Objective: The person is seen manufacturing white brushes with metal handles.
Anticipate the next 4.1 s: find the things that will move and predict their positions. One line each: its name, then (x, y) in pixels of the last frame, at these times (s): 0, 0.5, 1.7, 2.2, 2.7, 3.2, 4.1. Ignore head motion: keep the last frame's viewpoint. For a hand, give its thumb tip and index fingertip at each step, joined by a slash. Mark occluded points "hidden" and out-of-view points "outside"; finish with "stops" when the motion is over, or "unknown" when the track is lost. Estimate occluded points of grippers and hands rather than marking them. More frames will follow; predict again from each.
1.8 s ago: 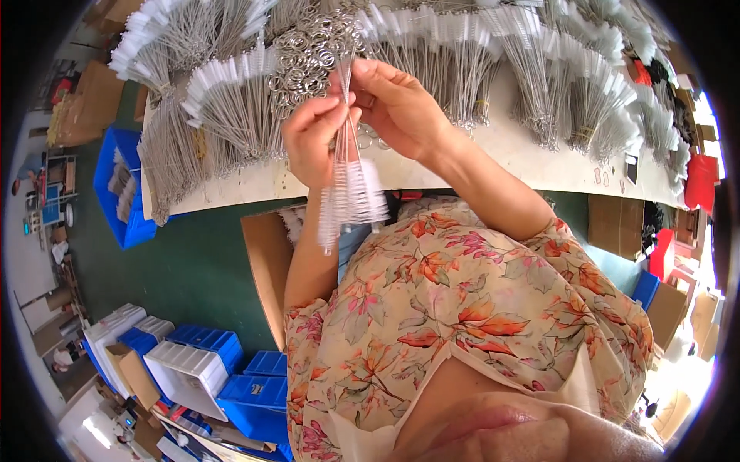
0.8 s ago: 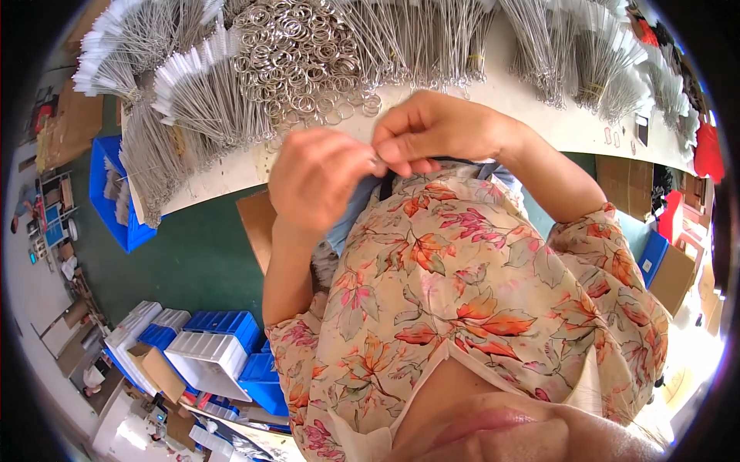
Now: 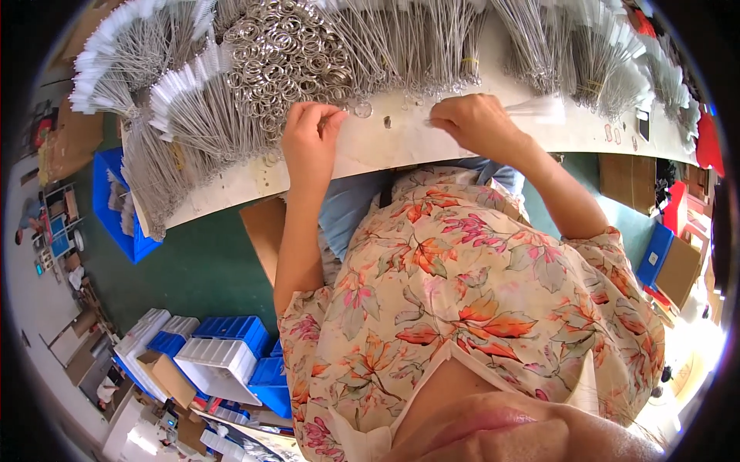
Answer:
bunch of white wire-handled brushes: (518, 112) (412, 119) (464, 103) (474, 115) (463, 118) stops
metal split ring: (343, 112) (317, 106) (353, 127) (383, 133) (406, 139) stops
left hand: (342, 115)/(337, 112) (306, 99)/(313, 96) (288, 134)/(285, 103) (138, 184)/(143, 196) (127, 193)/(132, 201) (168, 139)/(168, 151) (161, 187)/(159, 179)
right hand: (436, 119)/(439, 117) (350, 131)/(343, 125) (372, 128)/(369, 121) (414, 116)/(412, 110) (337, 12)/(351, 3) outside (602, 17)/(600, 16)

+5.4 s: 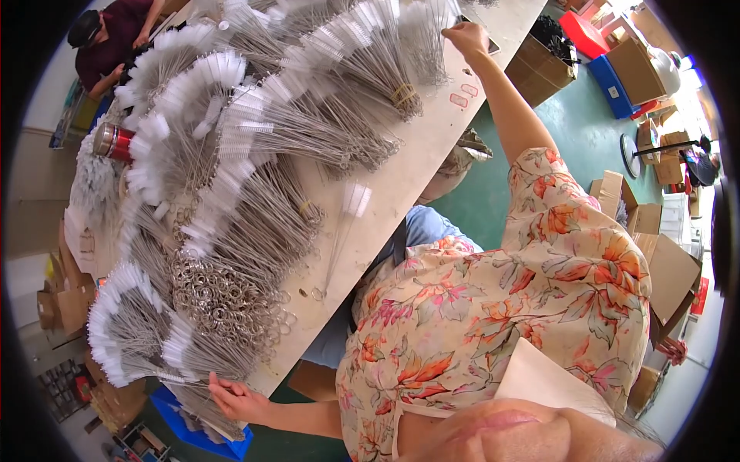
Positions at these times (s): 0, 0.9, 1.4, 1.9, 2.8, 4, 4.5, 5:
bunch of white wire-handled brushes: (343, 233) (343, 233) (343, 233) (343, 233) (298, 326) (308, 314) (289, 376) (297, 432)
metal split ring: (318, 295) (318, 295) (318, 295) (318, 295) (296, 331) (269, 334) (261, 394) (270, 434)
bunch of white wire-handled brushes: (191, 379) (286, 350) (304, 314) (408, 164) (325, 320) (297, 330) (284, 397) (292, 429)
left hand: (209, 385)/(210, 372) (255, 286)/(242, 287) (329, 319)/(241, 280) (332, 305)/(315, 305) (284, 341)/(276, 330) (257, 337)/(250, 328) (256, 407)/(252, 398) (270, 450)/(268, 441)
right hand: (441, 32)/(450, 35) (256, 238)/(242, 239) (289, 309)/(294, 309) (378, 231)/(380, 227) (306, 328)/(310, 329) (275, 332)/(272, 330) (270, 389)/(266, 388) (271, 393)/(265, 387)

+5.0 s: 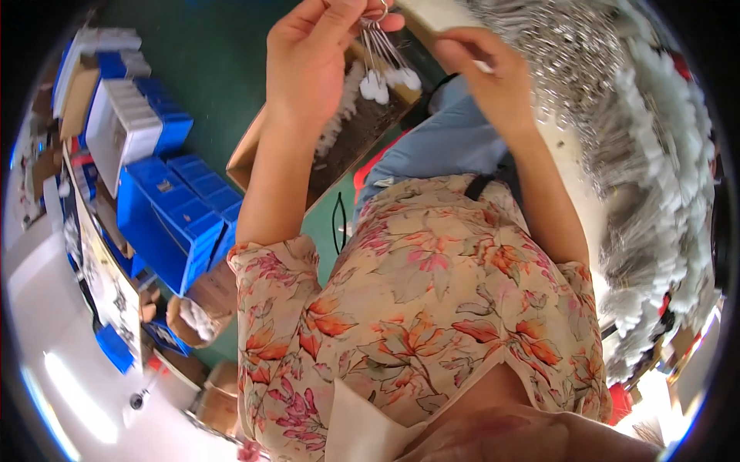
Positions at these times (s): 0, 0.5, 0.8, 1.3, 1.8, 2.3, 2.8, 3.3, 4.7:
bunch of white wire-handled brushes: (375, 64) (312, 129) (315, 167) hidden hidden hidden hidden hidden hidden
bunch of white wire-handled brushes: (392, 60) (313, 130) (315, 167) hidden hidden hidden hidden hidden hidden
left hand: outside/(367, 0) (351, 119)/(352, 117) (369, 167)/(371, 162) (290, 94)/(293, 90) unknown
right hand: (446, 49)/(449, 40) (498, 71)/(505, 73) (505, 84)/(512, 89) (497, 95)/(503, 100) (679, 122)/(679, 121) (674, 104)/(671, 120) unknown

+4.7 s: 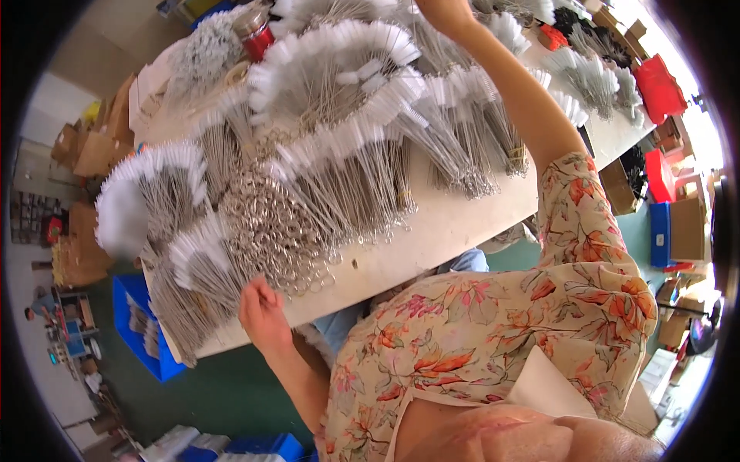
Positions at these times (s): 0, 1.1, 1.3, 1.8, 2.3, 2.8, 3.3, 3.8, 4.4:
bunch of white wire-handled brushes: (173, 254) (392, 250) (363, 291) (477, 206) (428, 236) (388, 254) (408, 233) (352, 268) (385, 249)
metal split ring: hidden hidden hidden (297, 198) (295, 251) (329, 271) (339, 285) (323, 278) (325, 278)
left hand: (246, 285)/(258, 275) (357, 287)/(310, 237) (357, 298)/(342, 274) (301, 195)/(295, 199) (291, 246)/(297, 247) (321, 268)/(319, 257) (332, 284)/(336, 269) (324, 286)/(302, 266) (326, 289)/(310, 267)
right hand: outside (343, 279)/(340, 279) (357, 285)/(365, 291) (430, 238)/(428, 237) (373, 256)/(368, 251) (346, 294)/(340, 287) (369, 291)/(354, 289) (339, 271)/(333, 272) (347, 297)/(342, 291)

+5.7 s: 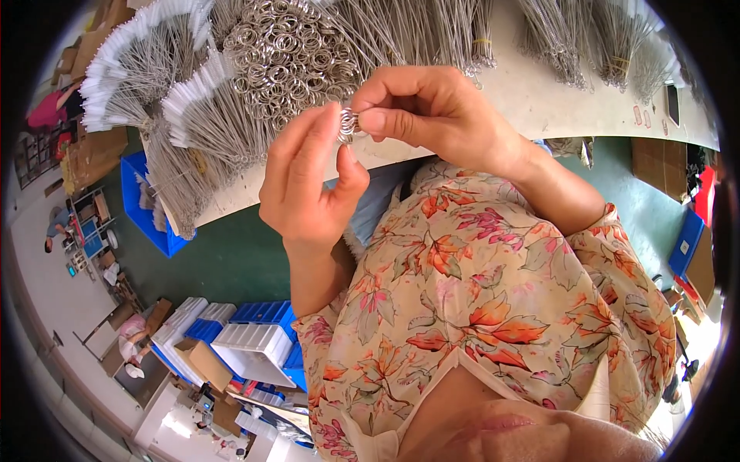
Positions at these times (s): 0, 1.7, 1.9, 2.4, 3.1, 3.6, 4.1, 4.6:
bunch of white wire-handled brushes: (399, 129) (453, 117) (388, 129) (384, 136) (447, 124) (454, 112) (486, 99) (474, 95)
metal split ring: (346, 125) (352, 131) (351, 135) (347, 130) (360, 140) (347, 124) (425, 131) (405, 142)
left hand: (344, 139)/(328, 105) (350, 146)/(337, 114) (347, 146)/(331, 114) (344, 141)/(328, 108) (356, 154)/(344, 117) (349, 136)/(340, 104) (166, 185)/(172, 192) (169, 185)/(170, 194)
right hand: (366, 121)/(359, 119) (362, 118)/(361, 110) (362, 114)/(358, 121) (359, 129)/(354, 134) (379, 149)/(376, 144) (383, 135)/(379, 128) (439, 125)/(429, 117) (394, 31)/(388, 23)

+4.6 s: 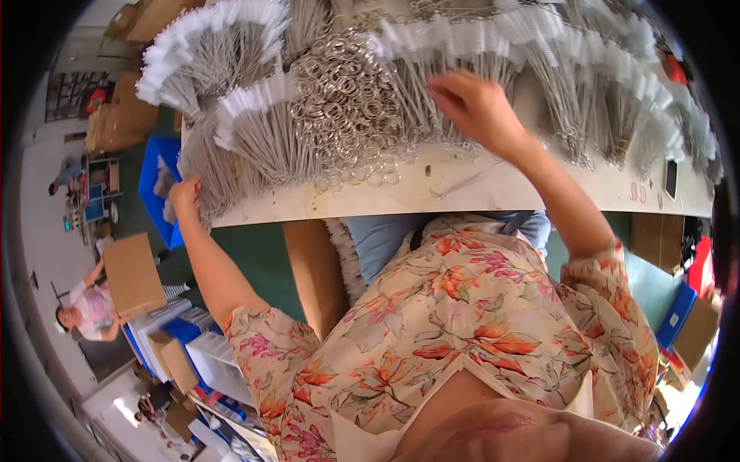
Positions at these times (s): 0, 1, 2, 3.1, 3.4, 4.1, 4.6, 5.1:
bunch of white wire-handled brushes: (476, 179) (476, 179) (476, 179) (476, 179) (476, 179) (476, 179) (461, 149) (381, 166)
metal split ring: (434, 195) (434, 195) (434, 195) hidden hidden (417, 171) (391, 162) (392, 175)
bunch of white wire-handled brushes: hidden (234, 123) (209, 160) (396, 188) (412, 147) (586, 169) (442, 190) (435, 193)
left hand: (196, 177)/(194, 186) (246, 126)/(237, 134) (223, 159)/(217, 148) (404, 149)/(404, 137) (393, 128)/(360, 71) (416, 174)/(401, 172) (381, 156)/(384, 149) (375, 175)/(387, 158)
right hand: (438, 97)/(434, 90) (561, 74)/(565, 69) (669, 144)/(668, 147) (409, 91)/(387, 99) (398, 124)/(391, 134) (524, 175)/(523, 176) (410, 172)/(407, 168) (409, 183)/(406, 188)

